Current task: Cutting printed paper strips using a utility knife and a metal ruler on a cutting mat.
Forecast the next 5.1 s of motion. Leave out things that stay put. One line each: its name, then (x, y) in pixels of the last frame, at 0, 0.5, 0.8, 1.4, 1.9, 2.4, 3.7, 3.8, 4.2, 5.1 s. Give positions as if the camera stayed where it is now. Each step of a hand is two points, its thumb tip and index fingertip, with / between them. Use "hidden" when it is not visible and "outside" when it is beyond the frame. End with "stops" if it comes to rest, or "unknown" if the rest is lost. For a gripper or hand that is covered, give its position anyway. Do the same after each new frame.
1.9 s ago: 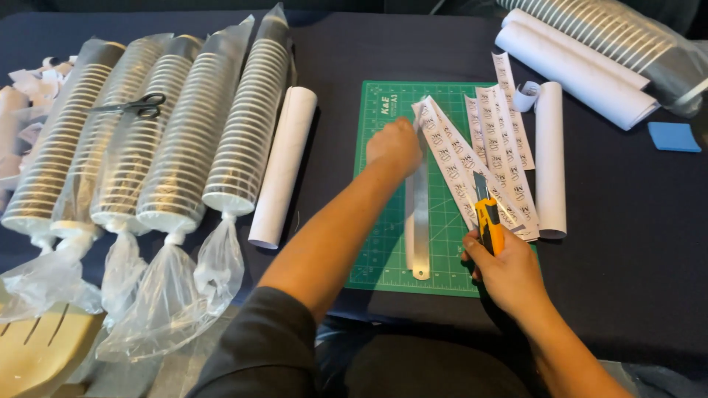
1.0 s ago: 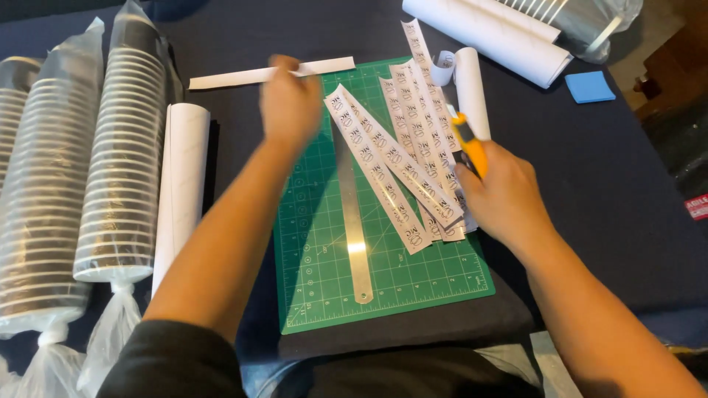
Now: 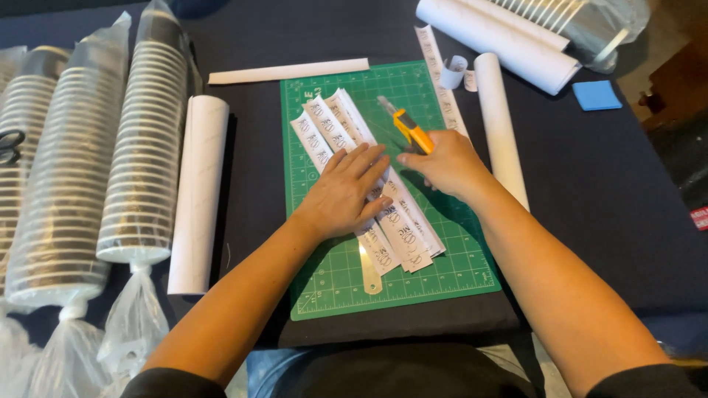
yellow utility knife: (413, 130) (405, 138) (422, 132) (444, 120) (438, 136) (442, 145) (430, 205) stops
metal ruler: (371, 274) (371, 274) (371, 274) (371, 274) (345, 193) (342, 262) stops
stack of printed paper strips: (365, 182) (364, 186) (357, 190) (327, 209) (294, 198) (288, 198) stops
two-column printed paper strip: (394, 182) (392, 185) (401, 178) (416, 159) (416, 169) (403, 183) (398, 178) stops
left hand: (392, 202)/(390, 161) (389, 196)/(387, 158) (385, 194)/(380, 166) (350, 199)/(343, 185) (369, 286)/(345, 250) (405, 215)/(399, 175) (391, 203)/(389, 193) (391, 204)/(389, 192) (392, 203)/(390, 190) (393, 204)/(395, 179)
right hand: (398, 158)/(414, 162) (396, 171)/(394, 162) (415, 161)/(413, 156) (440, 146)/(442, 144) (438, 160)/(438, 153) (438, 167)/(446, 138) (448, 230)/(430, 197) stops

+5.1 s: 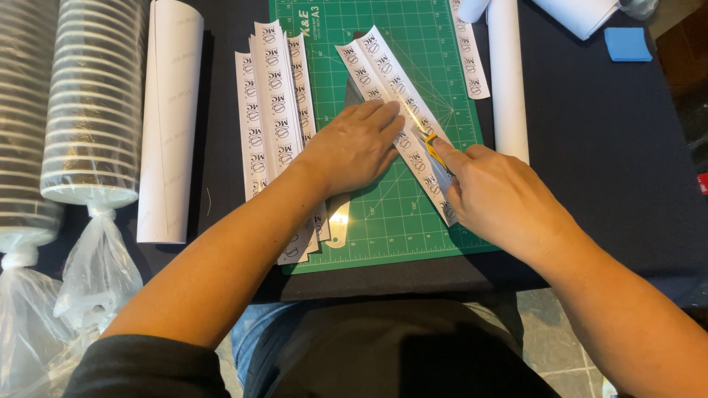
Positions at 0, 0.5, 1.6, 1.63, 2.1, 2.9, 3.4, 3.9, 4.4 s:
yellow utility knife: (438, 154) (443, 159) (455, 177) (456, 179) (462, 189) (471, 201) (477, 211) (483, 220) (491, 230)
right hand: (456, 181)/(440, 144) (463, 187)/(448, 153) (479, 209)/(455, 163) (480, 210)/(455, 163) (488, 224)/(463, 175) (498, 243)/(471, 190) (503, 255)/(477, 201) (508, 266)/(484, 210) (518, 279)/(493, 222)

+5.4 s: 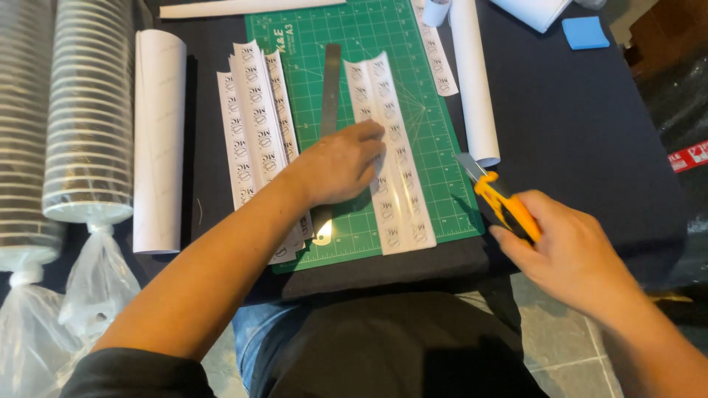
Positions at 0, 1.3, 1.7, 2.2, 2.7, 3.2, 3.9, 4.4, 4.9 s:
yellow utility knife: (504, 203) (479, 188) (444, 163) (408, 164) (405, 163) (404, 163) (414, 166) (405, 165) (401, 165)
left hand: (378, 163)/(371, 170) (381, 117)/(386, 114) (367, 143)/(367, 131) (365, 149)/(367, 129) (343, 141)/(366, 131) (349, 139)/(358, 140) (363, 144)/(365, 142) (354, 130)/(353, 142) (352, 132)/(356, 144)
right hand: (500, 235)/(514, 217) (467, 211)/(460, 190) (445, 187)/(438, 136) (416, 183)/(402, 145) (414, 181)/(400, 147) (414, 181)/(400, 148) (423, 185)/(409, 147) (415, 183)/(402, 149) (412, 185)/(398, 151)

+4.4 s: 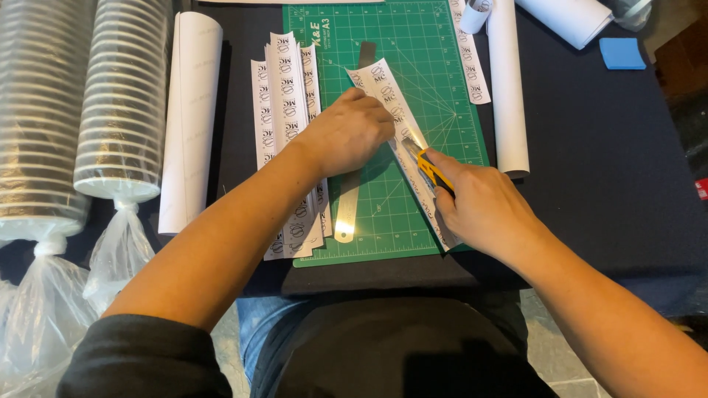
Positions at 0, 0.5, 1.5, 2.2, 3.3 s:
yellow utility knife: (431, 170) (427, 170) (426, 173) (429, 180) (438, 197)
right hand: (440, 189)/(430, 154) (437, 190)/(425, 155) (443, 197)/(433, 169) (447, 205)/(437, 175) (458, 225)/(445, 187)

